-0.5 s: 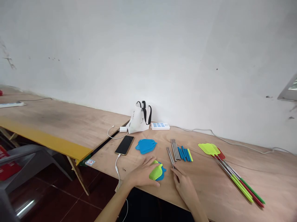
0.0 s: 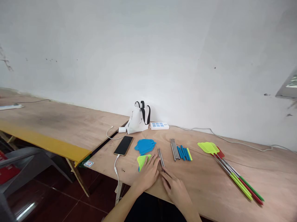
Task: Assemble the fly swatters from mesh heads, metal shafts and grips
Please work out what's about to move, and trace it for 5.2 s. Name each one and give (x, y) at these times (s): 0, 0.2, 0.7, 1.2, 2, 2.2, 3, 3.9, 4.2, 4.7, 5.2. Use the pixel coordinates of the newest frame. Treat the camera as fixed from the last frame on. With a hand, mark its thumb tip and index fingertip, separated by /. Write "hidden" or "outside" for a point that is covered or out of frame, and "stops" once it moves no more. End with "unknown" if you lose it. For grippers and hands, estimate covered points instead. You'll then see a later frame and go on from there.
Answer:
metal shaft: (161, 159) (160, 166) (163, 166) stops
metal shaft: (162, 159) (162, 165) (164, 166) stops
blue grip: (187, 154) (187, 154) (187, 154) (188, 156) (186, 176) (174, 169) (172, 165) (174, 167) (173, 164) stops
yellow-green grip: (190, 154) (190, 154) (190, 154) (190, 154) (187, 171) (176, 168) (174, 163) stops
left hand: (156, 170)/(161, 160) (158, 171)/(166, 163) (160, 171)/(166, 164) (160, 170)/(166, 164) (160, 170)/(166, 164) (160, 170)/(165, 162) (161, 169)/(166, 162) (161, 169)/(164, 163) (161, 169)/(165, 164) (161, 168)/(166, 163) (160, 168)/(164, 163)
right hand: (166, 178)/(159, 172) (168, 174)/(164, 165) (191, 164)/(188, 155) (192, 164)/(188, 156) (193, 185)/(189, 179) (177, 175)/(174, 169) (176, 172)/(172, 164) (176, 174)/(172, 165) (176, 175)/(171, 165) (172, 177)/(166, 168) (171, 177)/(167, 167)

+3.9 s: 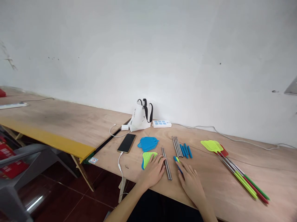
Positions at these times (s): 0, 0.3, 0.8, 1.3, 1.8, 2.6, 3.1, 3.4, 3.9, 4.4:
yellow-green mesh head: (148, 158) (148, 158) (148, 158) (148, 158) (154, 160) (150, 155) (150, 159) (150, 159) (143, 160) (138, 165)
blue mesh head: (143, 164) (143, 164) (143, 164) (143, 164) (145, 159) (145, 158) (148, 167) stops
metal shaft: (166, 164) (166, 164) (166, 164) (166, 164) (166, 164) (166, 164) (176, 176) (173, 174) (167, 166) (170, 167)
metal shaft: (168, 163) (168, 163) (168, 163) (168, 163) (168, 163) (168, 163) (180, 177) (174, 172) (167, 164) (163, 161)
blue grip: (178, 165) (176, 162) (174, 161) (175, 162) (177, 164) (175, 163) (178, 164) (185, 168) (187, 168) (191, 174)
yellow-green grip: (178, 160) (178, 159) (176, 160) (177, 160) (178, 160) (179, 161) (182, 162) (188, 164) stops
left hand: (164, 166)/(168, 160) (164, 166)/(168, 161) (164, 166)/(169, 160) (163, 166)/(167, 160) (162, 164)/(163, 156) (155, 167)/(164, 159) (185, 192)/(189, 189) (177, 179)/(179, 176) (165, 165)/(166, 167) (165, 164)/(164, 165)
right hand: (180, 172)/(175, 163) (179, 172)/(174, 163) (175, 175)/(169, 166) (174, 174)/(170, 165) (177, 171)/(175, 160) (181, 170)/(176, 161) (186, 170)/(180, 163) (192, 171)/(186, 166) (192, 171)/(189, 169) (195, 175)/(192, 173)

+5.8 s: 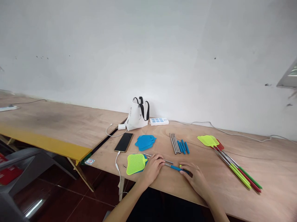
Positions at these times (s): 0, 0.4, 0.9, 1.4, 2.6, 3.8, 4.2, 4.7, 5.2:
left hand: (164, 163)/(167, 164) (166, 164)/(168, 165) (166, 165)/(168, 164) (167, 166)/(169, 163) (167, 168)/(172, 165) (169, 170)/(173, 165) (169, 170)/(173, 164) (164, 165)/(170, 163) (162, 163)/(167, 162)
right hand: (181, 171)/(179, 169) (180, 169)/(178, 169) (183, 168)/(180, 166) (192, 166)/(191, 165) (189, 167)/(187, 166) (185, 168)/(182, 166) (185, 166)/(182, 164) (181, 171)/(178, 168) (184, 167)/(181, 166)

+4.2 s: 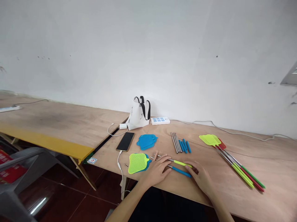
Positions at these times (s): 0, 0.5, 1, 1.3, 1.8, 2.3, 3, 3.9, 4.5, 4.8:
blue grip: (181, 172) (182, 169) (183, 166) (183, 166) (184, 165) stops
left hand: (171, 169)/(174, 163) (165, 164)/(171, 162) (164, 162)/(169, 161) stops

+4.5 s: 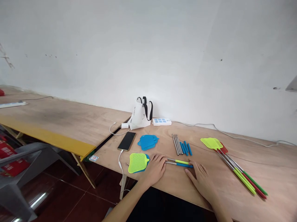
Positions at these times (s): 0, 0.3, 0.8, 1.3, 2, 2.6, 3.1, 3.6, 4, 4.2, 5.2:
yellow-green mesh head: (138, 162) (138, 162) (138, 162) (138, 162) (136, 160) (142, 162) (144, 158) (144, 158) (147, 160) (146, 158) (146, 156)
blue grip: (184, 165) (184, 165) (185, 165) (185, 166) (185, 168) (179, 173) (186, 174) (193, 174) (198, 175) (198, 175) (181, 170)
left hand: (165, 164)/(169, 162) (165, 164)/(169, 163) (164, 164)/(169, 162) (165, 164)/(169, 162) (157, 162)/(160, 153) (144, 172)/(144, 153) (145, 166)/(147, 150) (146, 164)/(146, 149) (149, 166)/(150, 152) (148, 163)/(149, 150) (148, 163)/(146, 150)
right hand: (187, 171)/(188, 165) (188, 171)/(188, 169) (187, 170)/(189, 168) (187, 170)/(187, 166) (187, 170)/(187, 168) (176, 174)/(172, 167) (174, 169)/(170, 163) (177, 168)/(172, 164) (179, 167)/(174, 164) stops

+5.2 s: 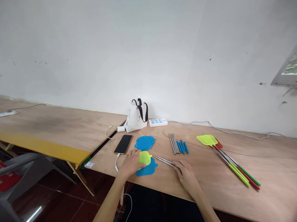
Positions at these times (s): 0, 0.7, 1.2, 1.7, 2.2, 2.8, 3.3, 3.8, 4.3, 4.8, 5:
yellow-green mesh head: (144, 158) (143, 151) (148, 147) (149, 148) (152, 151) (154, 152) (162, 158) (150, 150) (152, 153) (150, 157) (149, 159)
blue mesh head: (146, 168) (146, 168) (146, 168) (146, 168) (146, 168) (146, 168) (146, 168) (146, 168) (146, 168) (146, 170) (145, 174)
metal shaft: (166, 163) (167, 161) (167, 162) (167, 162) (169, 163) (169, 164) (174, 166) (167, 162) stops
metal shaft: (166, 160) (168, 162) (171, 159) (172, 158) (172, 158) (173, 160) (179, 167) (169, 159) (169, 159) (169, 162) (168, 163)
blue grip: (179, 169) (179, 169) (179, 169) (180, 170) (179, 169) (182, 171) (182, 171) (182, 171) (196, 175) (185, 170) (183, 170)
yellow-green grip: hidden (194, 167) (198, 171) (199, 171) (199, 171) (200, 171) (205, 177) (180, 164) (194, 168) (183, 167) hidden
left hand: (145, 165)/(143, 152) (143, 153)/(143, 143) (148, 145)/(148, 143) (148, 145)/(149, 143) (152, 146)/(153, 145) (155, 149)/(156, 147) (163, 156)/(164, 154) (147, 146)/(146, 142) (151, 156)/(151, 145) (145, 177)/(144, 157) (144, 181)/(144, 160)
right hand: (176, 166)/(170, 163) (182, 167)/(172, 158) (180, 165)/(175, 156) (179, 164)/(175, 157) (180, 165)/(175, 159) (179, 165)/(176, 161) (180, 167)/(174, 166) (178, 165)/(176, 163) (176, 166)/(174, 167) (180, 167)/(178, 167) (178, 168)/(176, 167)

